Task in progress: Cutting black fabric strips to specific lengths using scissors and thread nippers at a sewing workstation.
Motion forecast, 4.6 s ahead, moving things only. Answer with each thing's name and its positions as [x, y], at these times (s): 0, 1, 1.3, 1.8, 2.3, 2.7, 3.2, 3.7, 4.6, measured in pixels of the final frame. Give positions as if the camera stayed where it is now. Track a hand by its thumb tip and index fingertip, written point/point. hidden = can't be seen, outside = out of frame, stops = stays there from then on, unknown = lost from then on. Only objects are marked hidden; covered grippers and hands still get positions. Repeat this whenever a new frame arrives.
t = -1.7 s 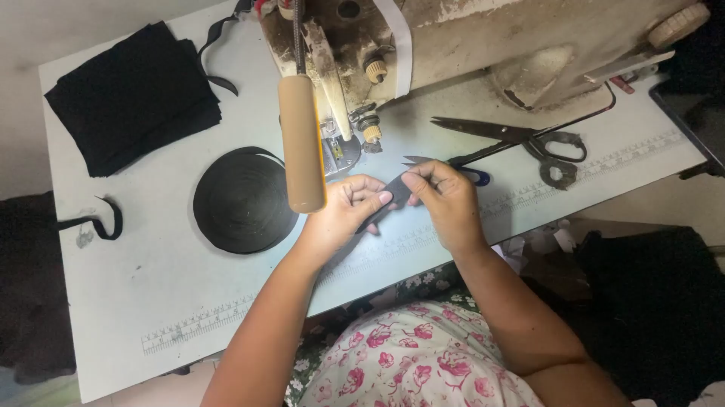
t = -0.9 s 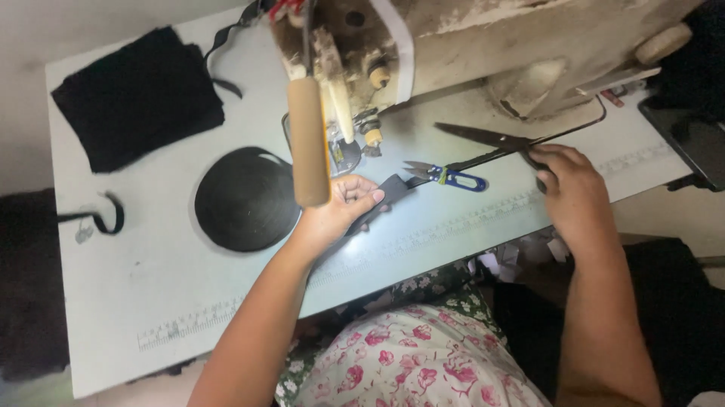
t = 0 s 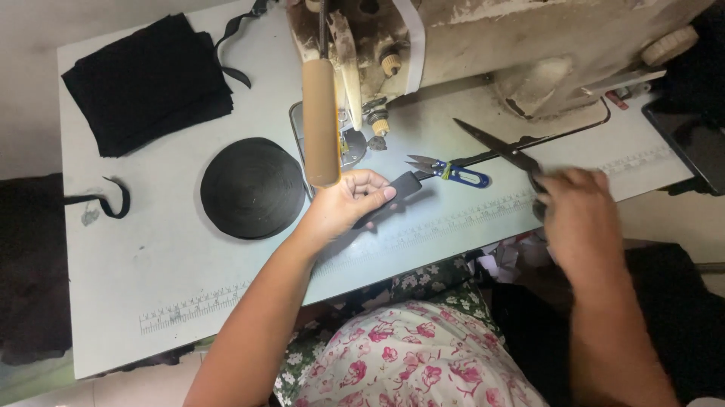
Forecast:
large metal tailor's scissors: [521, 162] [522, 157] [522, 157] [536, 202] [449, 263] [445, 263] [444, 264] [514, 164] [519, 163]
long black elastic strip: [395, 191] [399, 194] [392, 207] [388, 209] [376, 237] [375, 239] [388, 241] [359, 230] hidden
short black elastic piece: hidden hidden hidden hidden hidden hidden hidden [411, 180] [396, 251]
left hand: [395, 190]/[393, 198] [403, 213]/[404, 201] [399, 211]/[403, 199] [393, 211]/[401, 196] [400, 230]/[411, 210] [402, 238]/[411, 215] [409, 250]/[420, 227] [370, 221]/[369, 197] unknown
right hand: [546, 201]/[539, 176] [408, 184]/[412, 202] [440, 175]/[437, 175] [560, 254]/[565, 254] [489, 313]/[487, 311] [491, 313]/[476, 308] [491, 313]/[476, 313] [538, 211]/[539, 195] [408, 234]/[403, 235]

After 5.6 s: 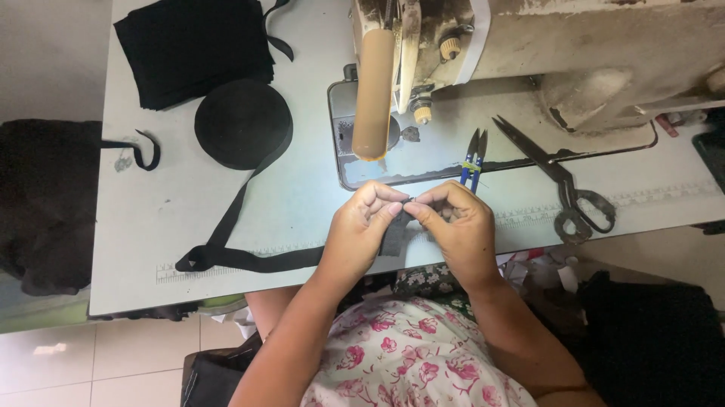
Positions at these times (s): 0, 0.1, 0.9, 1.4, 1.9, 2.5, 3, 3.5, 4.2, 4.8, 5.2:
large metal tailor's scissors: [555, 173] [555, 173] [555, 173] [556, 171] [576, 213] [458, 281] [457, 271] [458, 272] [456, 265] [459, 272] [460, 266]
long black elastic strip: [297, 260] [296, 259] [371, 234] [352, 236] [351, 227] [355, 237] [356, 243] [363, 246] [270, 226] [268, 210] [287, 238]
short black elastic piece: [395, 234] [397, 233] [420, 189] [416, 186] [421, 170] [437, 187] [443, 196] [453, 207] [414, 207] stops
left hand: [397, 203]/[403, 199] [394, 199]/[403, 199] [410, 216]/[424, 195] [398, 218]/[418, 194] [404, 204]/[427, 177] [411, 223]/[443, 197] [414, 231]/[446, 208] [422, 245]/[452, 224] [340, 213]/[355, 190] [366, 189]/[382, 188] [408, 205]/[397, 206]
right hand: [410, 202]/[419, 204] [411, 203]/[423, 197] [439, 170]/[443, 174] [565, 199]/[573, 188] [571, 281]/[591, 257] [493, 341]/[472, 329] [497, 338]/[477, 327] [499, 333]/[475, 324] [515, 311]/[474, 332] [521, 307]/[483, 347] [521, 299]/[484, 333]

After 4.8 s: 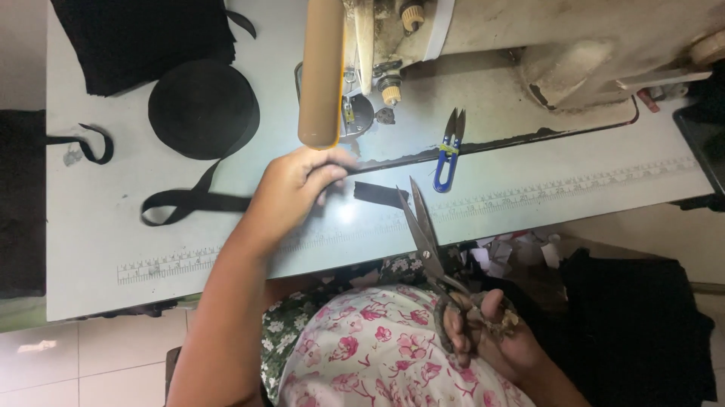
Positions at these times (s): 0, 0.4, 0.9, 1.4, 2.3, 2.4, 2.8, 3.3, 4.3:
large metal tailor's scissors: [432, 260] [434, 254] [461, 248] [427, 268] [436, 266] [434, 264] [413, 238] [418, 235] [457, 225]
long black elastic strip: [227, 202] [254, 231] [248, 216] [247, 216] [365, 187] [367, 187] [227, 217] [238, 218] [271, 220]
left hand: [333, 176]/[351, 175] [381, 191]/[370, 193] [384, 186]/[370, 192] [390, 195]/[371, 189] [356, 190]/[348, 192] [356, 188]/[349, 192] [385, 177]/[377, 183] [398, 186]/[390, 193] [377, 176]/[364, 183]
right hand: [495, 294]/[459, 334] [496, 284]/[461, 319] [527, 287]/[484, 316] [489, 302]/[450, 339] [493, 293]/[462, 330] [489, 298]/[460, 331] [439, 298]/[419, 297] [429, 298]/[429, 297] [506, 267]/[466, 293]

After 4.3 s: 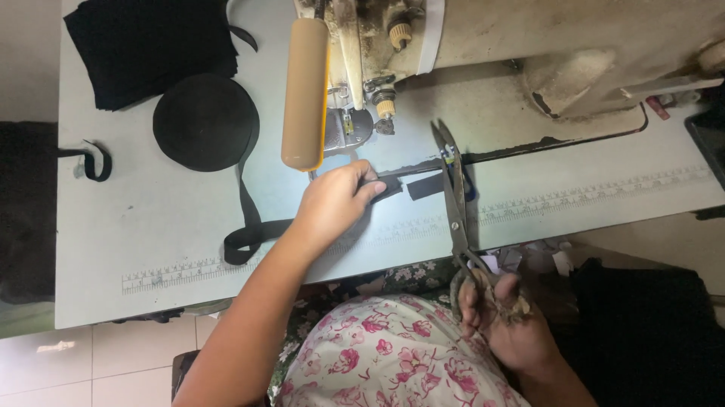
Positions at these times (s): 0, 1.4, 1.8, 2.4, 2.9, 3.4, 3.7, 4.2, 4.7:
large metal tailor's scissors: [459, 235] [427, 258] [409, 263] [424, 243] [429, 251] [436, 249] [421, 249] stops
long black elastic strip: [272, 230] [358, 192] [264, 194] [284, 198] [278, 218] [285, 203] [287, 205] [357, 191] [351, 189]
left hand: [378, 184]/[365, 192] [343, 197]/[341, 206] [367, 186]/[365, 193] [402, 190]/[397, 197] [359, 197]/[349, 204] [367, 171]/[359, 184] [368, 173]/[359, 185] [343, 205]/[338, 198] [333, 198]/[328, 204]
right hand: [509, 279]/[469, 304] [484, 291]/[452, 326] [446, 318]/[423, 317] [444, 308]/[440, 308] [478, 291]/[448, 305] [494, 292]/[457, 320] [479, 287]/[442, 321] [472, 280]/[440, 316] [469, 281]/[442, 315]

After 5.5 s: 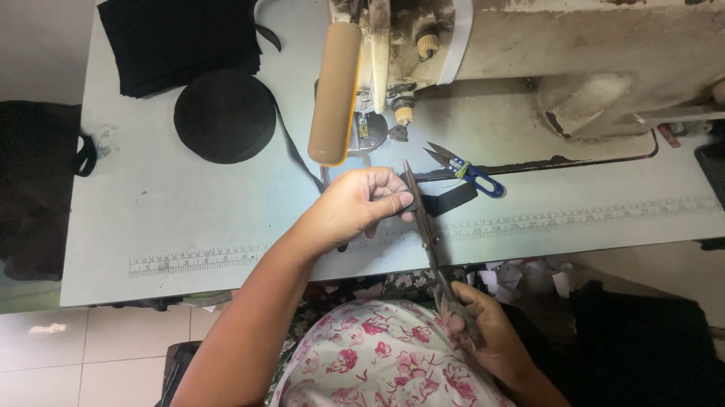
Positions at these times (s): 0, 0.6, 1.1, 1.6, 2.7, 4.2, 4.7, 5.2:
large metal tailor's scissors: [431, 251] [448, 254] [469, 249] [454, 258] [429, 270] [437, 242] [448, 249] [436, 262]
long black elastic strip: [312, 175] [321, 177] [302, 158] [298, 194] [362, 199] [333, 170] [336, 165] [119, 110]
left hand: [409, 198]/[402, 208] [380, 193]/[373, 204] [356, 194]/[349, 192] [391, 194]/[374, 200] [346, 202]/[343, 202] [427, 188]/[417, 197] [407, 186]/[401, 194] outside/[22, 67]
right hand: [443, 318]/[440, 314] [461, 311]/[444, 303] [520, 291]/[483, 316] [507, 309]/[473, 336] [482, 309]/[452, 343] [445, 311]/[441, 306] [454, 303]/[441, 289] [492, 301]/[466, 332]

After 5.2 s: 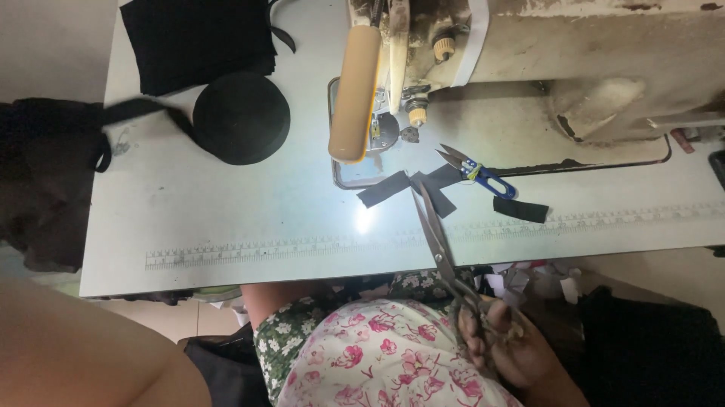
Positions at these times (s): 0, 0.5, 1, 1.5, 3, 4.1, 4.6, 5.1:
large metal tailor's scissors: [443, 262] [469, 247] [531, 232] [495, 246] [440, 268] [447, 239] [454, 246] [459, 252]
long black elastic strip: [142, 107] [277, 207] [286, 190] [277, 195] [248, 179] [285, 186] [294, 189] [309, 195]
short black elastic piece: [383, 189] [383, 189] [383, 189] [383, 189] [383, 189] hidden hidden [401, 231]
left hand: [24, 93]/[53, 66] [381, 218]/[370, 216] [381, 209]/[370, 208] [400, 196]/[388, 201] [360, 191]/[356, 194] [434, 189]/[424, 196] [446, 196]/[436, 203] [390, 233]/[398, 225]
right hand: [498, 302]/[472, 333] [525, 289]/[489, 316] [532, 273]/[523, 277] [500, 295]/[493, 279] [492, 305]/[468, 340] [466, 304]/[437, 290] [459, 312]/[447, 295] [502, 302]/[467, 317]

